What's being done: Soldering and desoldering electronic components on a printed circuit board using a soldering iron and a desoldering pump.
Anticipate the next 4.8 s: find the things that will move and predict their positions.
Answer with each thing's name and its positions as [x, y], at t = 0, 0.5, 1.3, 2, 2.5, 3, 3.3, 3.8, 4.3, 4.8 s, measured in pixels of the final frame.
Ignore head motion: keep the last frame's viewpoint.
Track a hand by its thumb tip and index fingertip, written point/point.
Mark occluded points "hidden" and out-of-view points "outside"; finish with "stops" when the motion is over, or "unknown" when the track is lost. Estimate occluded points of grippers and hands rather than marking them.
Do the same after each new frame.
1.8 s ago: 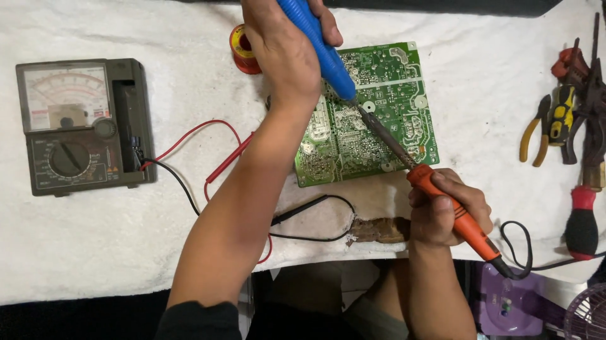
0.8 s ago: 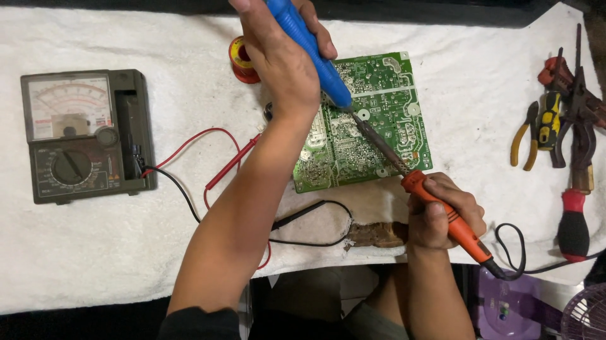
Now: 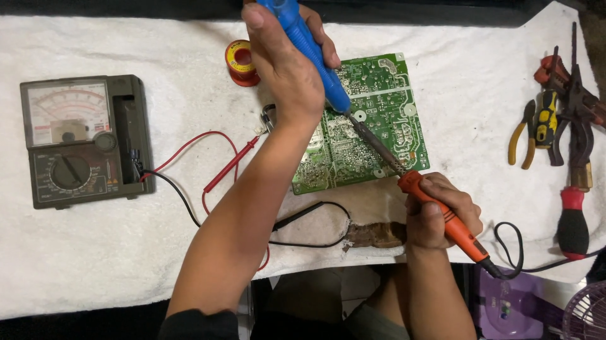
blue desoldering pump: [292, 21] [323, 17] [314, 24] [317, 22] [304, 16] [273, 84] [320, 324] outside [292, 287] [193, 17]
orange soldering iron: [417, 187] [418, 188] [418, 186] [420, 185] [422, 190] [492, 191] [494, 312] outside [507, 190] [474, 174]
left hand: [249, 18]/[314, 29] [305, 27]/outside [293, 27]/[312, 7] [297, 29]/[313, 7] [283, 24]/outside [349, 143]/[292, 74] outside/[322, 315] [312, 335]/[310, 331] [269, 339]/[309, 277] outside
right hand: [433, 206]/[428, 185] [437, 205]/[426, 187] [437, 203]/[427, 189] [438, 203]/[430, 186] [443, 209]/[434, 192] [523, 214]/[510, 187] outside/[498, 307] outside [546, 236]/[499, 179] [519, 208]/[482, 167]

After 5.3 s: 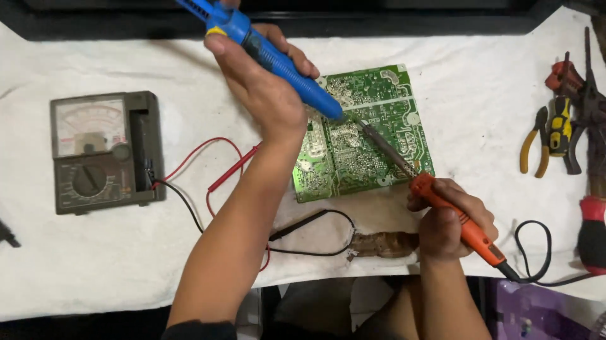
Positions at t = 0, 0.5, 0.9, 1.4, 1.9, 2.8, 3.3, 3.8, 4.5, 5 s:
blue desoldering pump: [248, 38] [271, 36] [274, 37] [270, 32] [268, 38] [283, 53] [262, 46] [323, 339] [310, 234] [245, 25]
orange soldering iron: [428, 190] [421, 188] [423, 189] [420, 190] [419, 190] [418, 189] [436, 196] [442, 283] [513, 95] [474, 94]
left hand: [212, 41]/[265, 22] [246, 40]/[280, 30] [251, 40]/[278, 31] [248, 37]/[279, 34] [242, 45]/[284, 39] [270, 60]/[276, 20] [235, 58]/[251, 9] outside/[333, 326] [346, 275]/[325, 202] [224, 29]/outside
right hand: [451, 209]/[438, 184] [443, 210]/[432, 185] [446, 209]/[436, 188] [441, 209]/[431, 190] [438, 210]/[433, 191] [439, 210]/[431, 190] [464, 218]/[453, 196] outside/[450, 277] [572, 130]/[520, 89] [512, 74]/[490, 88]

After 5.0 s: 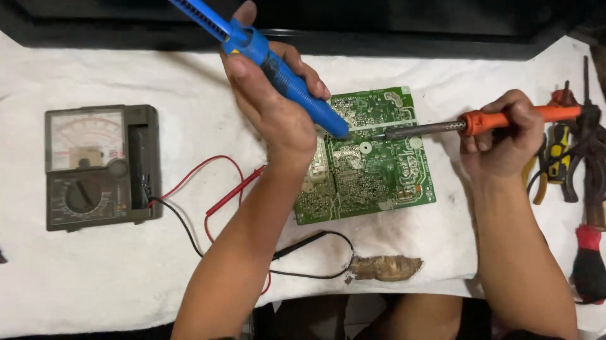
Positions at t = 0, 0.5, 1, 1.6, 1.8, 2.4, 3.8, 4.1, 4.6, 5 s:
blue desoldering pump: [258, 54] [272, 54] [279, 64] [284, 64] [281, 59] [281, 58] [272, 57] [272, 58] [276, 58] [277, 58]
orange soldering iron: [478, 122] [456, 127] [460, 138] [463, 142] [461, 143] [461, 141] [461, 137] [461, 137] [459, 143] [460, 143]
left hand: [238, 61]/[249, 11] [256, 65]/[277, 26] [274, 73]/[284, 40] [277, 75]/[285, 39] [275, 75]/[284, 37] [273, 68]/[286, 35] [259, 75]/[280, 30] [260, 74]/[280, 31] [266, 69]/[281, 32] [267, 72]/[285, 31]
right hand: [517, 105]/[494, 118] [493, 108]/[471, 119] [502, 125]/[478, 133] [509, 131]/[488, 139] [506, 133]/[484, 138] [499, 125]/[489, 135] [496, 120]/[482, 133] [500, 119]/[483, 133] [497, 131]/[481, 138] [496, 131]/[482, 138]

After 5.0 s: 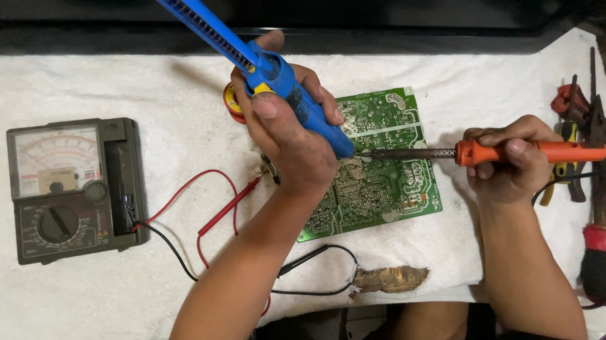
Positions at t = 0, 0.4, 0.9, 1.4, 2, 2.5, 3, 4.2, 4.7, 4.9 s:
blue desoldering pump: [272, 76] [269, 76] [269, 76] [270, 74] [278, 80] [280, 95] [284, 102] [427, 323] [272, 309] [133, 286]
orange soldering iron: [471, 153] [470, 152] [472, 153] [472, 153] [472, 156] [472, 154] [474, 154] outside outside outside
left hand: [261, 96]/[279, 40] [258, 96]/[276, 41] [258, 96]/[276, 41] [259, 93]/[276, 40] [269, 100]/[285, 45] [287, 135]/[288, 65] [292, 139]/[292, 74] outside outside/[281, 315] outside/[95, 309]
right hand: [511, 141]/[496, 147] [511, 141]/[496, 147] [516, 139]/[496, 147] [516, 140]/[495, 148] [517, 144]/[498, 150] [514, 147]/[496, 150] [514, 145]/[496, 147] outside outside outside

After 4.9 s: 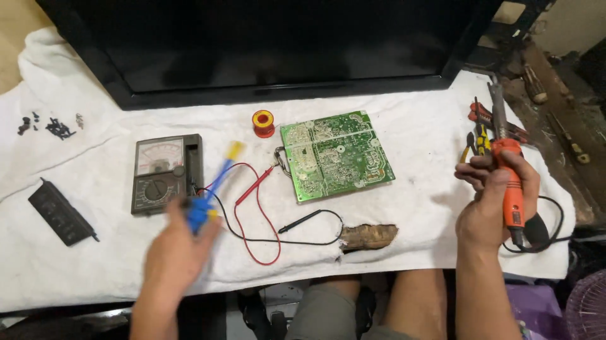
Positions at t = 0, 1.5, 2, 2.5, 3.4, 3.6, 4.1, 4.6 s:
blue desoldering pump: [197, 215] [145, 190] stops
orange soldering iron: [507, 155] [436, 169] [427, 153] [407, 173] [399, 176] [399, 177] [405, 179] [413, 178]
green circuit board: [336, 155] [336, 155] [335, 160] [333, 135] [333, 134] [332, 134] [331, 137] [328, 144]
red and yellow solder spool: [263, 124] [263, 124] [263, 124] [263, 124] [263, 124] [263, 124] [263, 124] [242, 113]
left hand: [215, 220]/[186, 204] [369, 158]/[381, 147] [317, 118]/[307, 120] [309, 101]/[300, 100] [309, 99]/[302, 99] [309, 100]/[302, 99] [309, 102]/[301, 101] [280, 109]/[285, 101]
right hand: [500, 168]/[506, 155] [454, 178]/[445, 165] [460, 162]/[440, 153] [429, 184]/[421, 173] [418, 187]/[412, 177] [418, 189]/[413, 178] [426, 189]/[421, 181] [436, 188]/[432, 181]

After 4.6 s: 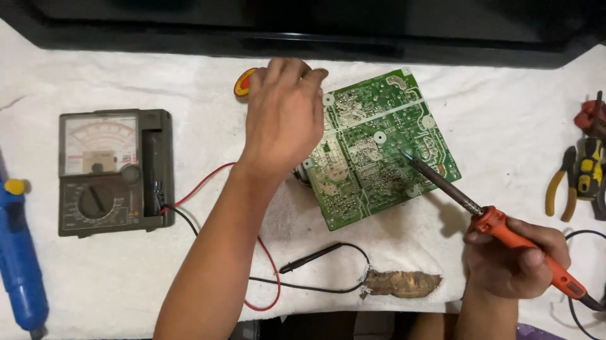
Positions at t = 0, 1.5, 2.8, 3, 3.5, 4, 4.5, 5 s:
orange soldering iron: [494, 223] [534, 203] [443, 211] [443, 211] [442, 211] [450, 213] [445, 213] [444, 213]
red and yellow solder spool: [246, 84] hidden [322, 134] [324, 134] [322, 134] [326, 137] stops
left hand: [311, 92]/[320, 75] [444, 231]/[433, 219] [332, 128]/[313, 153] [331, 128]/[313, 153] [331, 129]/[313, 153] [333, 132]/[316, 155] stops
right hand: [534, 255]/[523, 236] [498, 223]/[526, 228] [461, 244]/[456, 210] [464, 246]/[460, 213] [463, 246]/[456, 211] [476, 248]/[468, 215] [470, 248]/[462, 214] [470, 248]/[462, 214]

